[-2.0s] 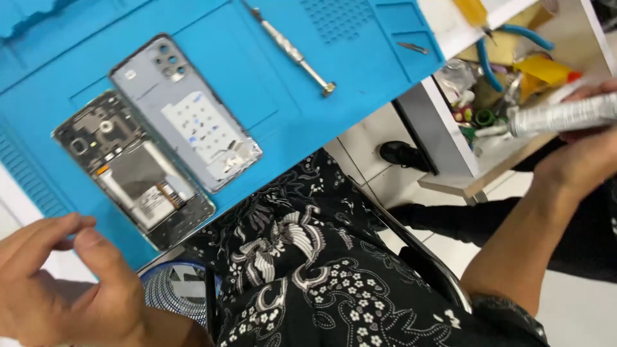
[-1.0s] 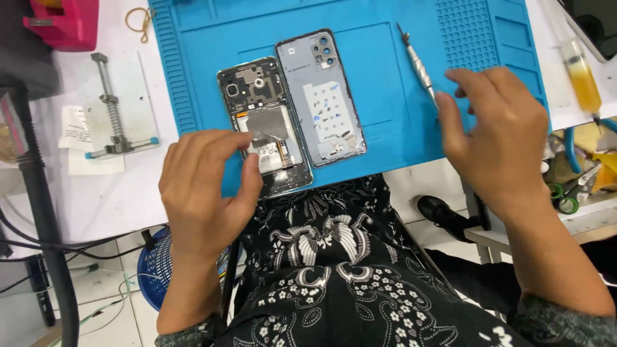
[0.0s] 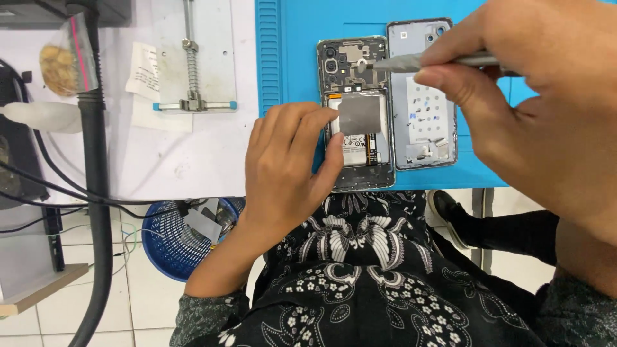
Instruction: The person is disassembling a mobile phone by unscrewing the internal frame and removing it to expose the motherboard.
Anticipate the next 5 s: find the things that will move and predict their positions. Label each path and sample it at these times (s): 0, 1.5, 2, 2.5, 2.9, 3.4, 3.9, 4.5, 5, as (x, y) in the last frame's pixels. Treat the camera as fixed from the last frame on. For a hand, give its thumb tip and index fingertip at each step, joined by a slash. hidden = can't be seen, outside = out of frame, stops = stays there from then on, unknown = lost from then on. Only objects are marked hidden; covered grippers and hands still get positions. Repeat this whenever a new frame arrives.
silver precision screwdriver: (453, 62) hidden (356, 45) (348, 52) (357, 47) (348, 61) (347, 63) (345, 65) (367, 45)
right hand: (421, 59)/(429, 59) (337, 54)/(380, 56) (354, 52)/(359, 61) (344, 50)/(350, 51) (354, 53)/(356, 49) (354, 51)/(364, 51) (335, 62)/(358, 46) (354, 53)/(365, 47) (358, 81)/(347, 40)

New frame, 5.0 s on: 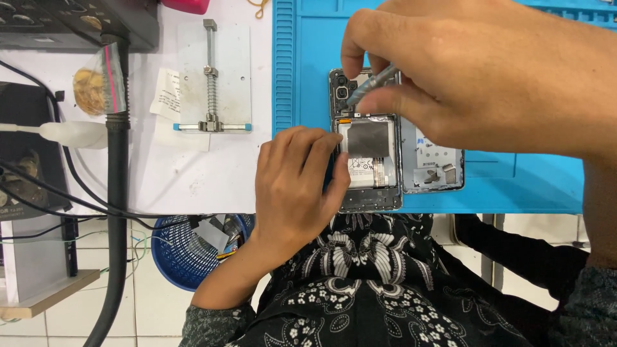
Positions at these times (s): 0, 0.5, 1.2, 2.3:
right hand: (372, 110)/(362, 71) (387, 86)/(373, 80) (358, 114)/(379, 74) (374, 121)/(373, 72)

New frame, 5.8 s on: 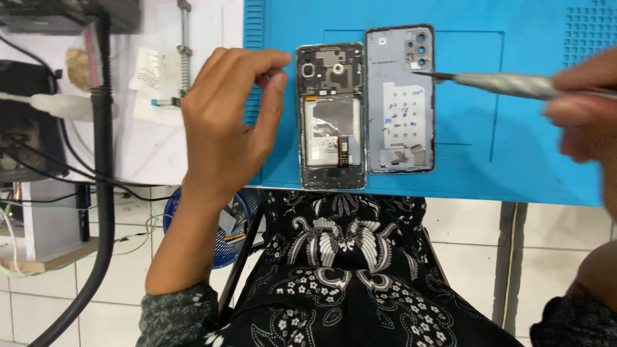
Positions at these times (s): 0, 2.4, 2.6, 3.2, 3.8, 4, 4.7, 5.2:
silver precision screwdriver: (535, 88) hidden (298, 15) (288, 24) (289, 19) (290, 9) (292, 13) outside
left hand: (283, 72)/(290, 62) (313, 111)/(288, 56) stops

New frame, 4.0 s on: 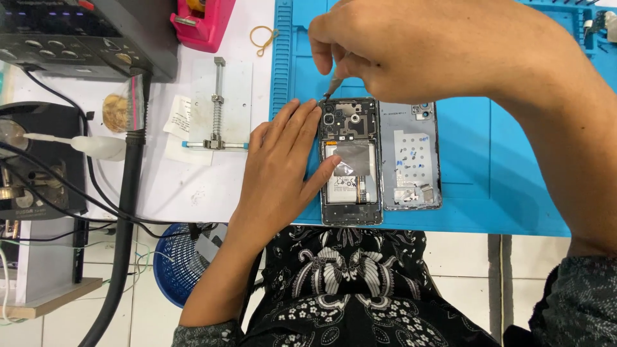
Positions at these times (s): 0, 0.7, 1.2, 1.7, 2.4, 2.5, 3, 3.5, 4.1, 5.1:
silver precision screwdriver: (338, 79) (339, 81) (353, 63) (350, 68) (371, 92) (371, 90) (433, 125) (518, 155) (544, 125) (535, 125)
black internal phone frame with gray foil flap: (349, 126) (349, 126) (349, 126) (349, 126) (349, 126) (349, 126) (349, 126) (349, 126) (349, 126) (356, 115)
left hand: (339, 155)/(319, 110) (337, 155)/(318, 110) (338, 155)/(319, 109) (337, 156)/(320, 109) (333, 152)/(314, 115) (333, 152)/(314, 115) (367, 140)/(362, 122) (437, 151)/(436, 155) (384, 149)/(409, 138) (331, 123)/(346, 139)
right hand: (358, 61)/(344, 71) (333, 63)/(351, 66) (335, 87)/(351, 68) (359, 55)/(363, 61) (386, 91)/(376, 87) (383, 91)/(376, 86) (447, 123)/(433, 119) (539, 149)/(517, 142) (558, 137)/(560, 127) (382, 156)/(386, 132)

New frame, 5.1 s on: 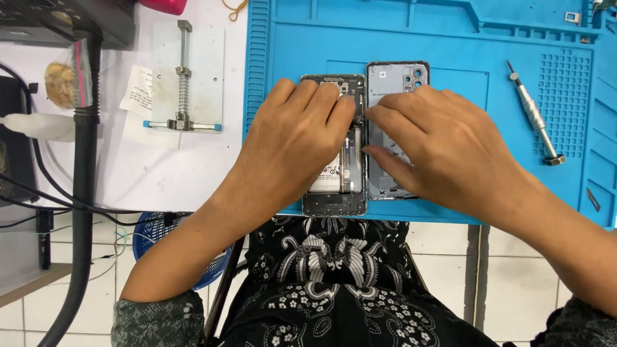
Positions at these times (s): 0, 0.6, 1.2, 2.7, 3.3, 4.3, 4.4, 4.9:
black internal phone frame with gray foil flap: (342, 94) (342, 92) (342, 97) (335, 57) (337, 44) (331, 46) (332, 44) (334, 41)
left hand: (314, 104)/(330, 124) (344, 103)/(336, 126) (345, 118)/(335, 139) (348, 133)/(296, 51) (351, 136)/(301, 59) (353, 132)/(308, 61) stops
right hand: (370, 142)/(375, 116) (360, 153)/(358, 66) (364, 152)/(360, 60) (355, 57)/(356, 56) (349, 44)/(373, 49) (350, 39)/(355, 38) (355, 36)/(357, 31) (352, 35)/(358, 34)

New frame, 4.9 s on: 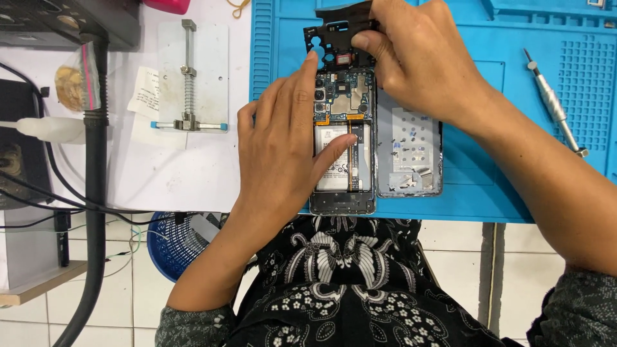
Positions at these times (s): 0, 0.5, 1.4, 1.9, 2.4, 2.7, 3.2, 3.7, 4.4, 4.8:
black internal phone frame with gray foil flap: (340, 38) (347, 30) (364, 18) (387, 9) (391, 42) (382, 54) (387, 46) (412, 122) (402, 219) (413, 215)
left hand: (360, 132)/(313, 61) (359, 133)/(315, 63) (359, 133)/(315, 64) (357, 132)/(310, 61) (371, 120)/(354, 78) (365, 111)/(351, 131) (334, 129)/(326, 156) (275, 107)/(274, 118) (271, 109)/(270, 69) (429, 234)/(427, 202)
right hand: (359, 31)/(365, 30) (365, 31)/(366, 23) (387, 14)/(390, 23) (408, 2)/(414, 4) (409, 51)/(394, 48) (399, 72)/(380, 81) (399, 61)/(381, 76) (457, 129)/(458, 118) (441, 239)/(441, 234) (440, 247)/(436, 240)

